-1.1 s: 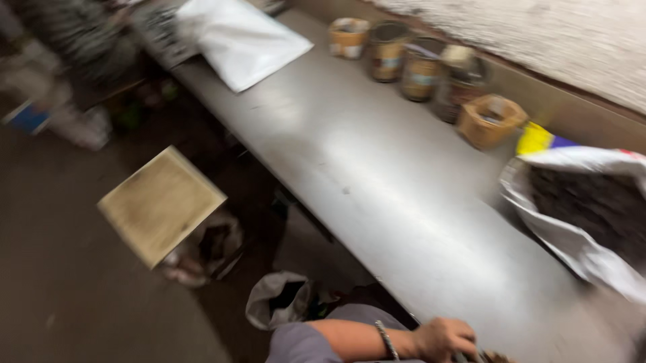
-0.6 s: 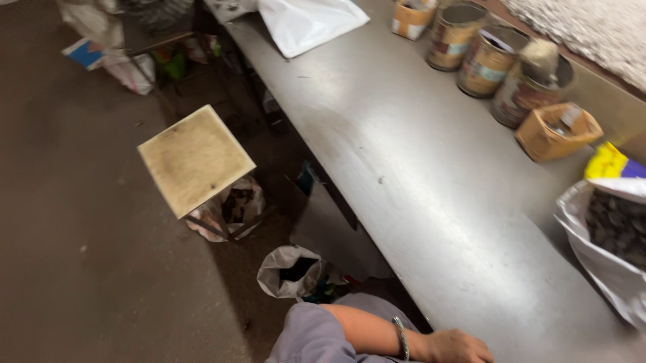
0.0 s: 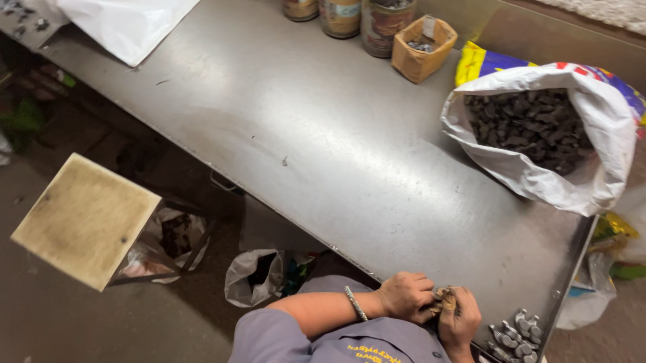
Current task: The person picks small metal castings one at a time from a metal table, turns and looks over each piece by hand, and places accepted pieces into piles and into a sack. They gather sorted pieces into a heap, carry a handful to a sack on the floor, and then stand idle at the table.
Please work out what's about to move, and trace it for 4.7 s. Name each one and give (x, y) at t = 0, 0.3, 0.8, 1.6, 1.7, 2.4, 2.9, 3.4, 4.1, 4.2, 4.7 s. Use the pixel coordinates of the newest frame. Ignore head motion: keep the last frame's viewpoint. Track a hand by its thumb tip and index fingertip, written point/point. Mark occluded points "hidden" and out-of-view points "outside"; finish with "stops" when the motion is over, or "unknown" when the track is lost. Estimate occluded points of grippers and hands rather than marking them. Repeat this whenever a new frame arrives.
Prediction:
left hand: (432, 308)/(423, 302) (425, 312)/(418, 305) (420, 309)/(413, 304) (410, 303)/(404, 296) (398, 297)/(394, 288) unknown
right hand: (445, 290)/(445, 290) (440, 296)/(439, 297) (433, 294)/(433, 297) (424, 289)/(424, 288) (413, 288)/(413, 285) (388, 269)/(392, 267) (392, 273)/(400, 283) (423, 286)/(423, 284) (370, 266)/(360, 261) (372, 264)/(361, 261) (369, 271)/(358, 265)

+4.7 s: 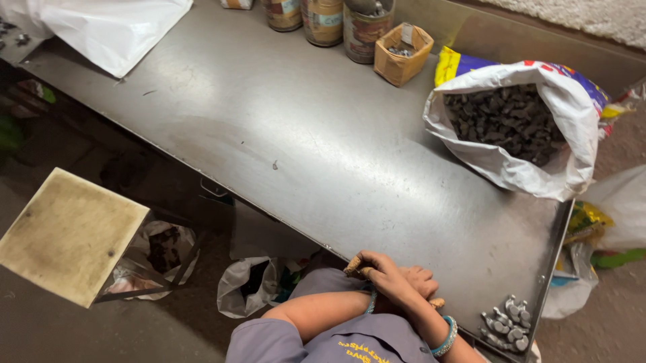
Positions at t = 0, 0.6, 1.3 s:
left hand: (444, 306)/(434, 292) (430, 310)/(421, 296) (416, 310)/(411, 295)
right hand: (363, 271)/(351, 267) (354, 271)/(342, 266) (347, 271)/(333, 262)

